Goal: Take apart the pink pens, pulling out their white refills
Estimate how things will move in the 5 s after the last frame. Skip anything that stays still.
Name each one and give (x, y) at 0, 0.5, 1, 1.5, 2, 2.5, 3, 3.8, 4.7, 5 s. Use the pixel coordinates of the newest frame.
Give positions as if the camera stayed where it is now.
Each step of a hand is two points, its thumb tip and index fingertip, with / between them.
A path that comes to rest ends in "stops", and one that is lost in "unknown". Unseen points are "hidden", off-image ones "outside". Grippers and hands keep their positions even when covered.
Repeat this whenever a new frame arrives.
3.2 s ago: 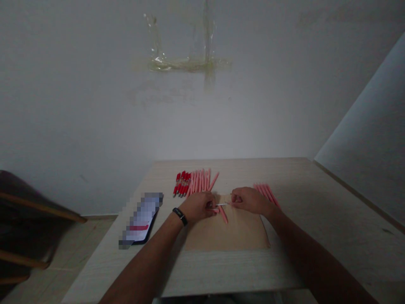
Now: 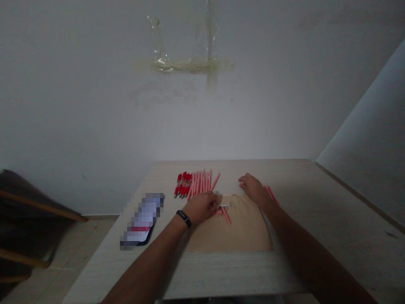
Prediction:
small pink pen tip: hidden hidden (234, 194) (234, 189) (227, 192) (223, 197) (230, 192) (227, 193) (224, 197) (224, 199)
left hand: (217, 208)/(217, 206) (219, 209)/(217, 206) (219, 211)/(217, 208) (221, 213)/(218, 207) (222, 197)/(220, 199) (226, 198)/(222, 198) (221, 198)/(221, 199) (220, 195)/(222, 197) (220, 198)/(221, 199) (221, 200)/(223, 200)
right hand: (243, 183)/(239, 184) (241, 184)/(241, 188) (232, 197)/(234, 200) (233, 191)/(233, 192) (225, 193)/(226, 195) (225, 198)/(226, 201) (229, 195)/(231, 194) (229, 194)/(227, 192) (226, 199)/(228, 200) (225, 202)/(225, 202)

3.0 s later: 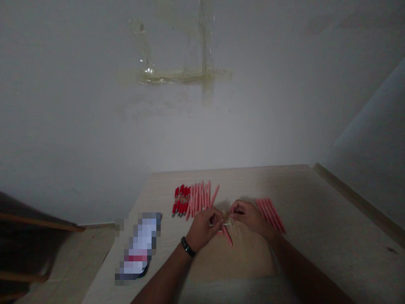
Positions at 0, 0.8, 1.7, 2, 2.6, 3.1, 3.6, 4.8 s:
pink pen barrel section: (220, 232) (220, 232) (220, 232) (220, 232) (220, 232) (218, 234) (219, 223) (217, 221)
small pink pen tip: (232, 212) (229, 213) (225, 220) (226, 221) (224, 222) (227, 221) (227, 222) hidden
left hand: (222, 221)/(222, 221) (221, 219)/(223, 219) (221, 221)/(223, 221) (223, 223)/(225, 222) (228, 227)/(225, 220) (214, 239)/(213, 235) (217, 227)/(213, 226) (219, 222)/(214, 224)
right hand: (230, 216)/(233, 213) (231, 215)/(228, 213) (228, 222)/(230, 223) (227, 225)/(227, 224) (225, 226)/(226, 225) (229, 222)/(229, 222) (229, 222)/(230, 223) (229, 227)/(230, 225)

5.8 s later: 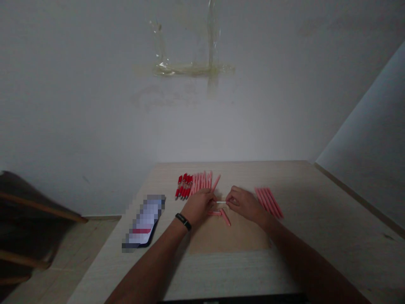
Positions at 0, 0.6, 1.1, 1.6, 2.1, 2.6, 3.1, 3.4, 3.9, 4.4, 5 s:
pink pen barrel section: (215, 214) (215, 214) (215, 214) (215, 214) (215, 214) (215, 214) (215, 214) (215, 214) (215, 214) (215, 215) (212, 204)
left hand: (215, 202)/(215, 204) (210, 202)/(210, 203) (215, 202)/(215, 204) (215, 203)/(215, 205) (214, 202)/(214, 205) (214, 203)/(214, 205) (215, 203)/(214, 205) (215, 204)/(214, 205) (214, 206)/(214, 206) (216, 217)/(212, 206) (215, 204)/(208, 207)
right hand: (229, 203)/(229, 204) (226, 207)/(228, 205) (226, 206)/(228, 204) (224, 208)/(226, 207) (226, 206)/(229, 204) (230, 194)/(233, 194) (230, 194)/(233, 194) (228, 198)/(230, 198) (226, 205)/(227, 205) (230, 203)/(231, 204) (235, 199)/(235, 198)

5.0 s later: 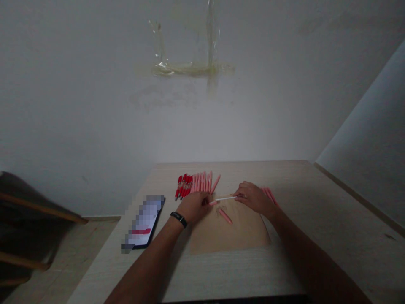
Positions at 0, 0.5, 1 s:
right hand: (235, 199)/(235, 198) (233, 201)/(233, 201) (228, 205)/(229, 205)

